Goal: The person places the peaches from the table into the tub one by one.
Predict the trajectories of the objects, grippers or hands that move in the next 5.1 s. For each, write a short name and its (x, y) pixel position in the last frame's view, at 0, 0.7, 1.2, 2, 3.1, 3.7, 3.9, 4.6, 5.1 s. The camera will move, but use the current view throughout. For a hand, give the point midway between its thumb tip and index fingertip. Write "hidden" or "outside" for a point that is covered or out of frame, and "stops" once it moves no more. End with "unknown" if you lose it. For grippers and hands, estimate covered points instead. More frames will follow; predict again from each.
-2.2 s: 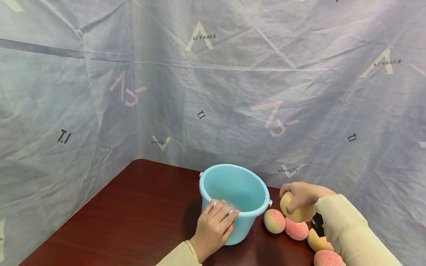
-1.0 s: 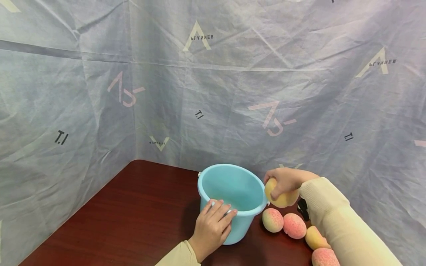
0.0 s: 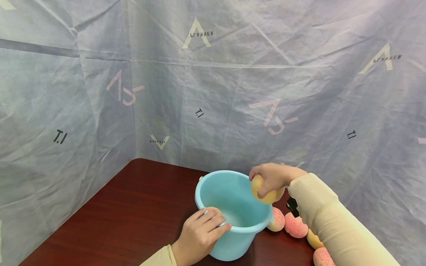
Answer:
yellow peach: (267, 189) (249, 188) (246, 189) (238, 219) hidden hidden hidden hidden hidden
right hand: (256, 189) (239, 189) (234, 191) (233, 192) (255, 197) (271, 202) (277, 206) (292, 221) (296, 232)

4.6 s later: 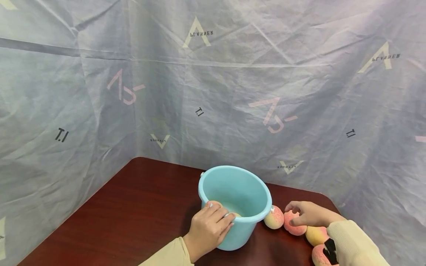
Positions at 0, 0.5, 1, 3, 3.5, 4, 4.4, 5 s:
pink and yellow peach: (323, 256) (323, 256) (323, 256) hidden hidden (320, 255) (319, 245) (313, 237)
right hand: (291, 219) (294, 230) (289, 245) unknown

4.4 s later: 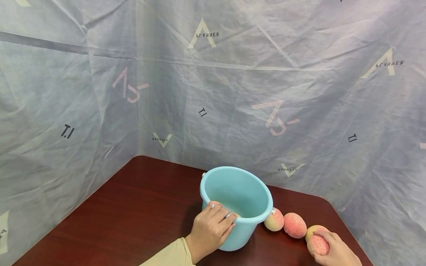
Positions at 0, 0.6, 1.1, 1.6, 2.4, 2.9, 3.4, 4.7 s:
pink and yellow peach: (319, 247) (313, 239) (308, 231) (300, 234) (296, 224) (291, 213) (288, 208) (275, 195)
right hand: (315, 244) (308, 239) (302, 230) (295, 235) (289, 224) (286, 212) (284, 207) (271, 194)

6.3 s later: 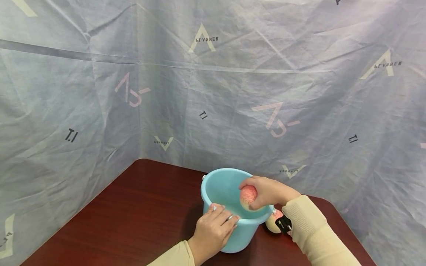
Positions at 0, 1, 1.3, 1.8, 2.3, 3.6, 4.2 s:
pink and yellow peach: (251, 197) (236, 193) (234, 194) (238, 196) (237, 195) (235, 210) (235, 210)
right hand: (246, 199) (231, 198) (229, 198) (232, 200) (230, 197) (241, 194) (253, 198)

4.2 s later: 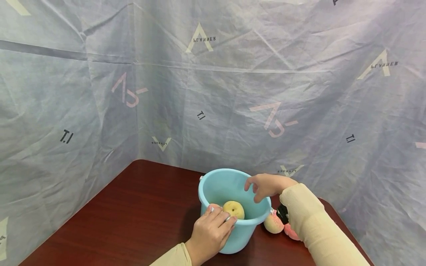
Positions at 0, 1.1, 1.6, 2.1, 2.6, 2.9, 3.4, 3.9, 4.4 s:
pale yellow peach with pink blush: (274, 222) (274, 222) (274, 222) (274, 223) (272, 222) (272, 222) (271, 224) (271, 237) (272, 252)
right hand: (252, 198) (275, 206) (282, 215) (274, 228) (270, 220) (272, 221) (266, 223) (264, 242) (265, 255)

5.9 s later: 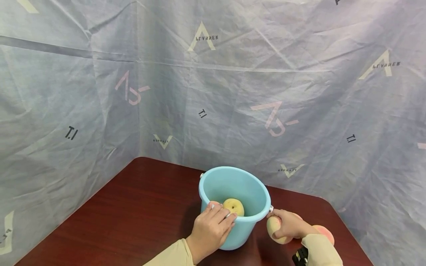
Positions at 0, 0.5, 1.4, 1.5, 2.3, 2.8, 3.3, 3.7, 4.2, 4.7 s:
pale yellow peach with pink blush: (279, 230) (282, 225) (285, 210) (285, 208) (291, 200) (293, 201) (291, 198) (288, 195) (276, 191) (264, 187)
right hand: (272, 230) (274, 224) (281, 207) (280, 205) (286, 198) (287, 200) (284, 199) (280, 197) (266, 193) (254, 190)

